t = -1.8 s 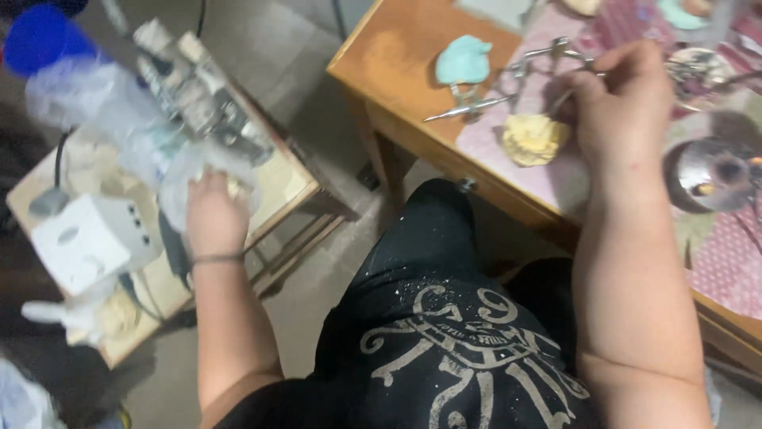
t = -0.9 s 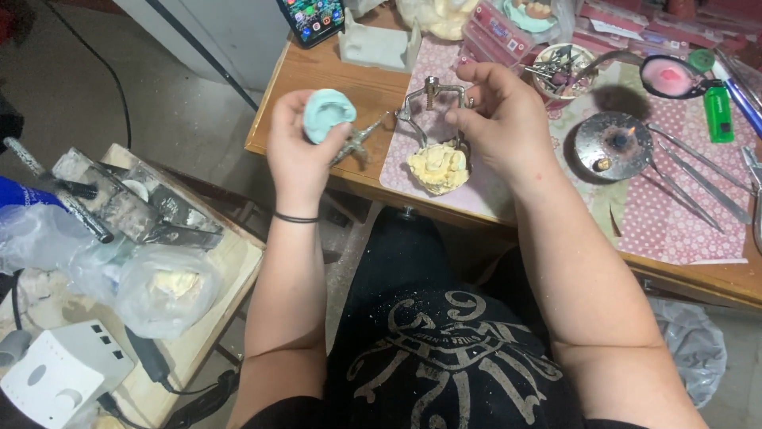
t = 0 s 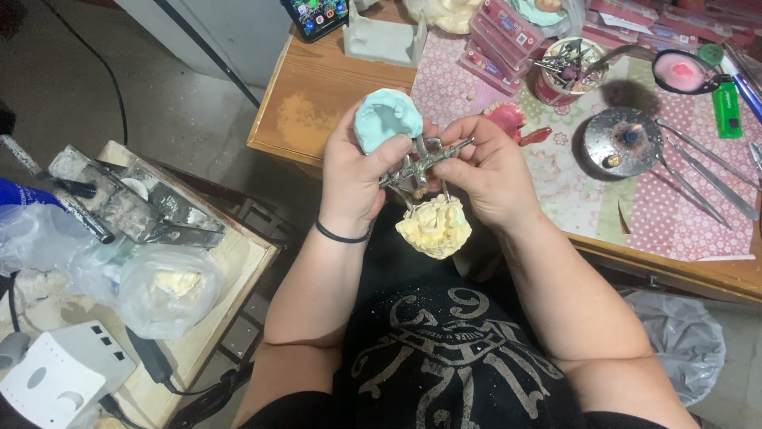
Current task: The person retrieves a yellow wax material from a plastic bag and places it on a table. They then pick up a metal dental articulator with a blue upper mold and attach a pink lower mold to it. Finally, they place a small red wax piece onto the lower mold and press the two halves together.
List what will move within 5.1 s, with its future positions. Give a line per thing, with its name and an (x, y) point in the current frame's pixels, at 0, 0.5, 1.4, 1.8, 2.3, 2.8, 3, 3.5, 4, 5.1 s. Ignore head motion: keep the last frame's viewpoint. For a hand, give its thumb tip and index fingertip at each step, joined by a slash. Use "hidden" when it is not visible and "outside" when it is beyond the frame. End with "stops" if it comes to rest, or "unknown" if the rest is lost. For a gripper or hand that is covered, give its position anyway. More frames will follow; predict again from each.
blue upper dental cast on metal articulator arm: (388, 122) (411, 93) (451, 79) (443, 89) (446, 96) (429, 104) (435, 96) (431, 95) (440, 99) (420, 52)
yellow lower dental cast on metal articulator frame: (435, 226) (455, 212) (469, 193) (478, 196) (481, 198) (475, 195) (482, 189) (479, 192) (482, 188) (455, 157)
left hand: (422, 142)/(390, 95) (434, 112)/(415, 73) (471, 101)/(462, 61) (461, 106)/(444, 54) (478, 132)/(465, 59) (483, 134)/(462, 93) (484, 134)/(462, 106) (497, 136)/(472, 105) (488, 128)/(463, 108) (461, 75)/(450, 58)
right hand: (429, 168)/(436, 136) (469, 135)/(450, 158) (515, 108)/(476, 111) (543, 95)/(471, 140) (536, 102)/(476, 161) (525, 97)/(480, 163) (539, 90)/(484, 163) (527, 85)/(476, 167) (514, 76)/(471, 154) (506, 147)/(490, 102)

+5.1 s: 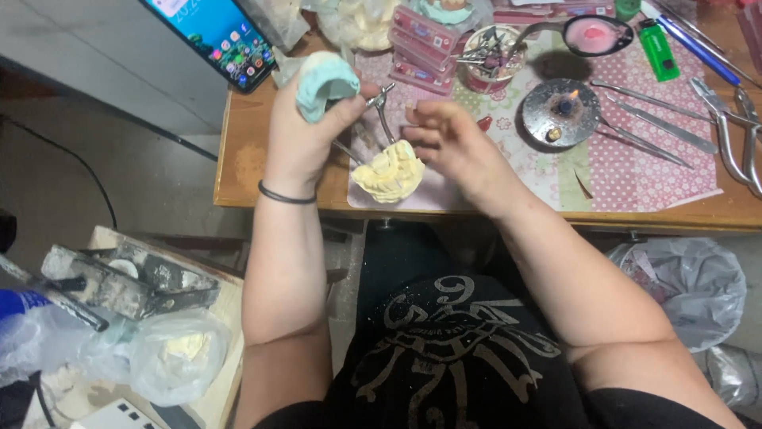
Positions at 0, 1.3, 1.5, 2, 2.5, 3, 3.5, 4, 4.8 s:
blue upper dental cast on metal articulator arm: (326, 87) (366, 99) (362, 98) (369, 104) (367, 111) (372, 120) (378, 108) (362, 103) (364, 100)
yellow lower dental cast on metal articulator frame: (389, 173) (401, 169) (401, 181) (406, 198) (410, 200) (412, 206) (412, 197) (407, 186) (407, 184)
pink upper denture with teeth: (452, 113) (452, 113) (431, 114) (418, 82) (345, 100) (361, 108) (376, 93) (362, 89) (364, 84)
small red wax piece: (483, 124) (483, 124) (483, 124) (483, 124) (483, 124) (483, 124) (483, 124) (464, 133) (460, 113)
left hand: (368, 98)/(358, 83) (392, 113)/(374, 74) (390, 114)/(371, 67) (394, 121)/(380, 83) (397, 119)/(380, 79) (400, 143)/(391, 85) (362, 98)/(388, 89) (349, 98)/(369, 78) (347, 92)/(368, 77)
right hand: (434, 150)/(414, 109) (464, 122)/(466, 97) (442, 126)/(451, 97) (435, 78)/(441, 65) (377, 90)/(365, 77) (384, 103)/(379, 91) (512, 114)/(509, 94) (465, 145)/(478, 139) (461, 121)/(461, 97)

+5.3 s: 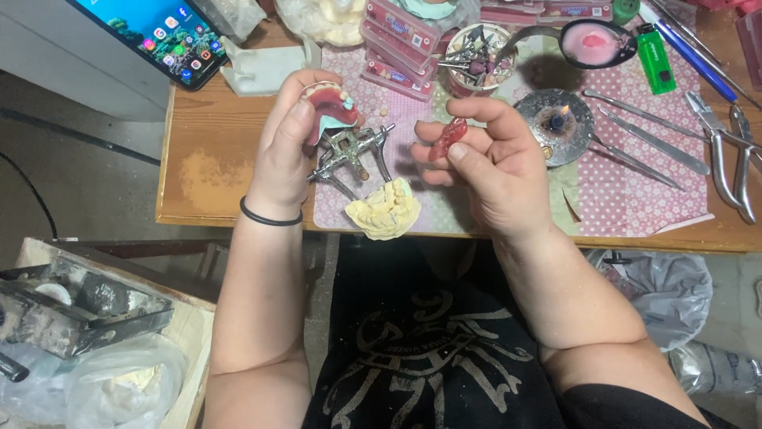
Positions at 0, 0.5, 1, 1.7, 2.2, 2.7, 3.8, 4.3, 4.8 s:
pink upper denture with teeth: (329, 104) (331, 105) (332, 104) (332, 104) (331, 103) (331, 103) (334, 107) (333, 107) (330, 128)
small red wax piece: (448, 138) (447, 137) (446, 140) (457, 150) (457, 153) (457, 155) (449, 146) (448, 152) (440, 157)
left hand: (310, 103)/(336, 84) (311, 104)/(338, 84) (310, 105)/(338, 85) (312, 108)/(337, 84) (312, 107)/(337, 86) (312, 107)/(337, 84) (315, 109)/(340, 89) (315, 109)/(340, 89) (318, 143)/(344, 98)
right hand: (451, 148)/(452, 112) (451, 148)/(464, 123) (449, 151)/(462, 127) (473, 158)/(476, 152) (474, 163)/(478, 154) (477, 164)/(478, 156) (448, 159)/(461, 111) (450, 163)/(457, 114) (444, 170)/(449, 123)

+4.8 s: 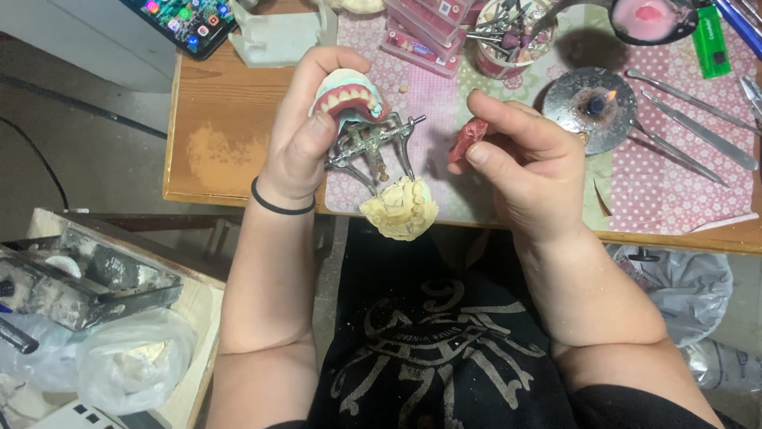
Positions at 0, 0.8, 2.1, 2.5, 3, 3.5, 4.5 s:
blue upper dental cast on metal articulator arm: (348, 98) (348, 93) (368, 95) stops
pink upper denture with teeth: (348, 102) (348, 97) (370, 86) stops
small red wax piece: (467, 139) (461, 142) (405, 192) (405, 163) (403, 181) (406, 187) (411, 201)
left hand: (335, 118)/(363, 69) (334, 114)/(362, 64) (347, 76)/(363, 57) (341, 132)/(346, 108) (391, 183)/(397, 169) (394, 192)/(395, 184) (412, 215)/(419, 202)
right hand: (468, 153)/(478, 102) (463, 156)/(467, 107) (411, 189)/(389, 164) (418, 171)/(410, 108) (417, 186)/(409, 125) (422, 188)/(406, 146) (434, 181)/(414, 154)

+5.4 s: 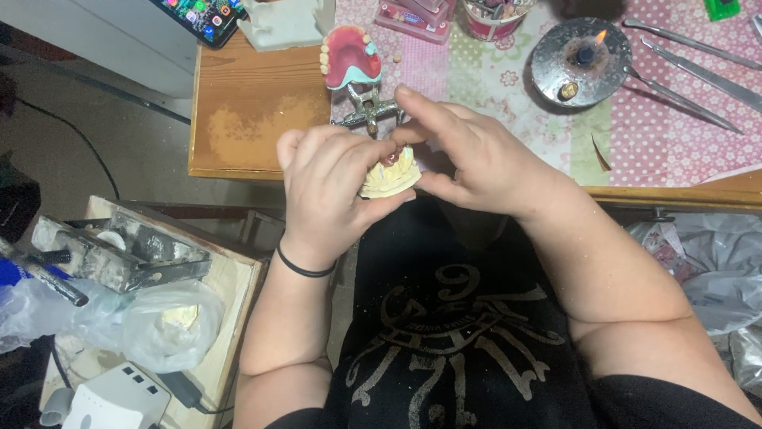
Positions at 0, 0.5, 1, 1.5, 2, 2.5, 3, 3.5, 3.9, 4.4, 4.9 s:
blue upper dental cast on metal articulator arm: (351, 62) (345, 63) (347, 60) (344, 62) (342, 60) (341, 69) (364, 109) (373, 147) (380, 150) (394, 157) (396, 160)
yellow lower dental cast on metal articulator frame: (389, 174) (388, 172) (388, 172) (388, 171) (382, 168) (386, 167) (395, 172) (408, 194) (409, 199) (423, 203) (424, 204)
pink upper denture with teeth: (350, 54) (343, 55) (345, 53) (341, 53) (340, 53) (340, 59) (368, 132) (381, 178) (390, 184) (395, 189) (395, 192)
small red wax piece: (391, 157) (388, 155) (388, 156) (386, 155) (387, 149) (389, 149) (394, 150) (401, 190) (405, 194) hidden hidden
left hand: (420, 192)/(394, 145) (418, 190)/(387, 143) (415, 186)/(388, 146) (418, 188)/(388, 149) (304, 86)/(293, 42) (312, 47)/(331, 40) (362, 142)/(361, 103) (366, 192)/(370, 157) (401, 250)/(381, 165) (421, 190)/(375, 138) (416, 187)/(379, 148)
right hand: (410, 177)/(406, 89) (401, 171)/(406, 87) (404, 172)/(405, 87) (401, 178)/(409, 75) (399, 203)/(413, 63) (394, 193)/(416, 68) (398, 199)/(422, 72) (407, 225)/(435, 115) (413, 233)/(441, 121) (408, 233)/(452, 154) (408, 233)/(456, 158)

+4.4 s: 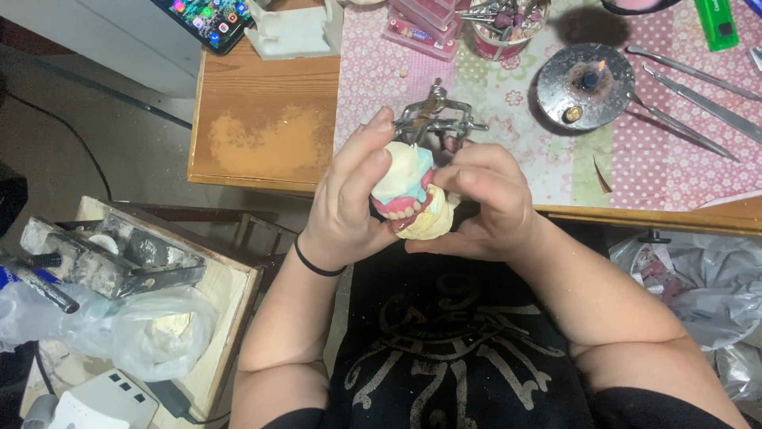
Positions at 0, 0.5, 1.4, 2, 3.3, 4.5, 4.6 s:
blue upper dental cast on metal articulator arm: (401, 173) (403, 176) (404, 181) (402, 182) (396, 146) (389, 137) (391, 137)
yellow lower dental cast on metal articulator frame: (426, 217) (427, 219) (422, 223) (420, 222) (409, 206) (403, 195) (404, 194)
pink upper denture with teeth: (401, 205) (402, 208) (404, 218) (402, 218) (400, 178) (398, 166) (399, 166)
small red wax piece: hidden hidden hidden hidden (424, 190) (427, 167) (427, 167)
left hand: (427, 207)/(386, 156) (423, 204)/(389, 165) (419, 205)/(398, 177) (420, 207)/(397, 175) (435, 213)/(384, 117) (425, 187)/(372, 110) (425, 186)/(377, 112)
right hand: (411, 248)/(461, 173) (412, 249)/(466, 178) (415, 249)/(462, 178) (414, 251)/(462, 175) (432, 236)/(472, 124) (434, 206)/(446, 98) (434, 203)/(443, 98)

